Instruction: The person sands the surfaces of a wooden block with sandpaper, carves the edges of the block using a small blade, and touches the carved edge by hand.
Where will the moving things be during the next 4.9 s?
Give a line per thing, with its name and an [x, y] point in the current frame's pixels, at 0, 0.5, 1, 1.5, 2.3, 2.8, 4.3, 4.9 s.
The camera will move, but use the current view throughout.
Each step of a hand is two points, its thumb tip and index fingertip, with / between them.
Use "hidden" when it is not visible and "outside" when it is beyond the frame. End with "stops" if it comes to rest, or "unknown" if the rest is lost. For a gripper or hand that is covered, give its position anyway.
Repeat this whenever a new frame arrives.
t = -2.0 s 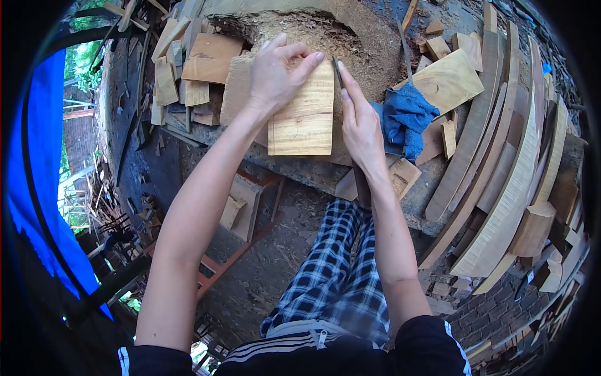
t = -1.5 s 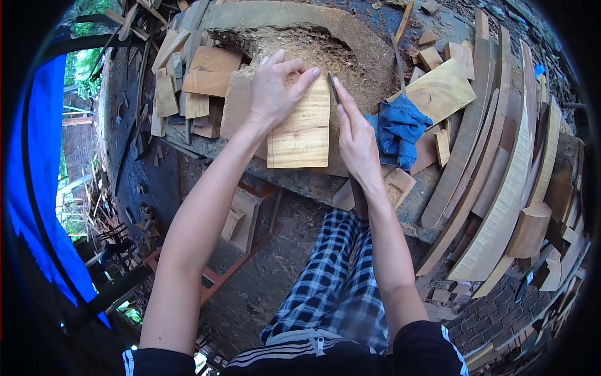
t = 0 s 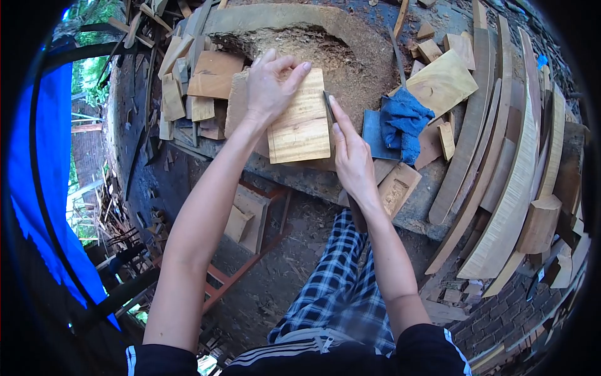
flat steel blade with dark handle: [345, 162] [343, 137] [345, 130] [349, 144] [348, 144] [347, 153] [348, 143] [347, 139]
right hand: [336, 119]/[334, 91] [333, 99]/[329, 72] [334, 96]/[329, 71] [336, 108]/[332, 79] [337, 102]/[331, 78] [335, 105]/[330, 79] [334, 102]/[328, 80] [332, 91]/[325, 68]

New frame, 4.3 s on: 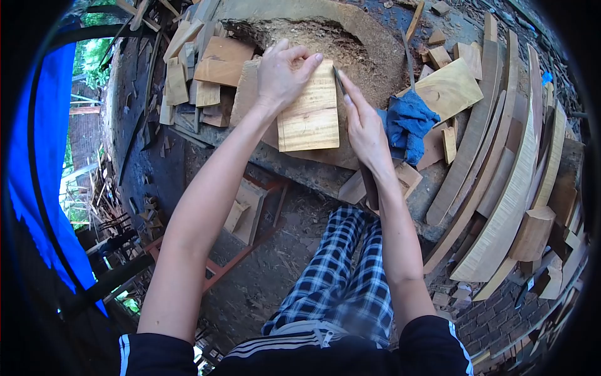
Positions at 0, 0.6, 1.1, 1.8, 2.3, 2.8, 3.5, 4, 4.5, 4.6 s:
pale yellow rectangular wooden block: [307, 107] [307, 107] [307, 105] [270, 104] [305, 111] [304, 112] [305, 113] [304, 110] stops
flat steel blade with dark handle: [357, 138] [357, 134] [365, 148] [314, 142] [338, 162] [343, 147] [349, 140] [348, 139] [347, 130] [347, 138]
left hand: [321, 58]/[307, 60] [320, 57]/[305, 59] [319, 55]/[306, 60] [264, 45]/[260, 68] [324, 59]/[304, 66] [327, 63]/[313, 65] [326, 64]/[312, 66] [323, 63]/[309, 64] [315, 57]/[301, 62] [314, 57]/[300, 62]
right hand: [347, 97]/[342, 75] [345, 86]/[340, 63] [348, 111]/[359, 87] [275, 148]/[325, 100] [330, 141]/[358, 120] [342, 108]/[342, 85] [342, 112]/[343, 83] [340, 106]/[342, 78] [339, 98]/[337, 72] [338, 99]/[336, 73]

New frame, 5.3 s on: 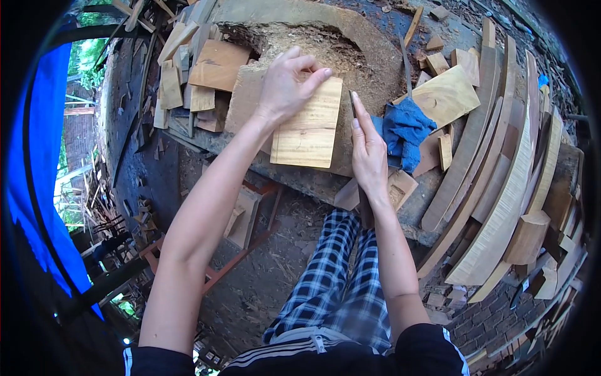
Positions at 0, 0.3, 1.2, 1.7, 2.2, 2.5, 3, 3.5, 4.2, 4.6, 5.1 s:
flat steel blade with dark handle: [361, 160] [348, 162] [354, 136] [356, 152] [354, 140] [355, 133] [356, 139] [356, 142] [357, 137] [361, 139] [361, 142]
right hand: [356, 118]/[358, 90] [347, 118]/[351, 90] [347, 103]/[348, 76] [349, 107]/[347, 81] [346, 98]/[344, 72] stops

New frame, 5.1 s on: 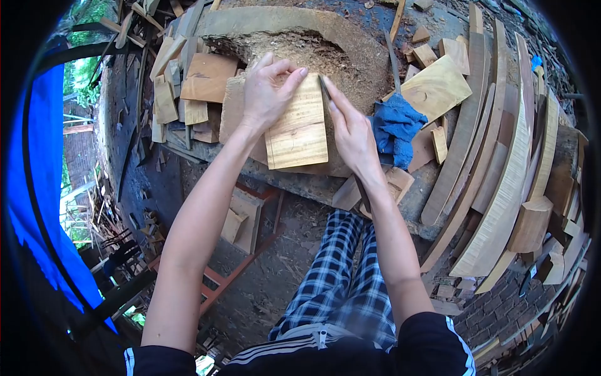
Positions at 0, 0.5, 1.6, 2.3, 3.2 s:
pale yellow rectangular wooden block: [296, 123] [296, 121] [293, 120] [294, 119] [281, 117]
flat steel blade with dark handle: [347, 145] [345, 146] [348, 135] [378, 146] [443, 138]
left hand: [306, 71]/[294, 73] [303, 71]/[294, 73] [305, 71]/[296, 74] [302, 69]/[293, 73] [281, 68]/[283, 67]
right hand: [332, 102]/[326, 76] [332, 103]/[326, 77] [330, 94]/[324, 69] [368, 96]/[367, 69] [297, 58]/[299, 66]

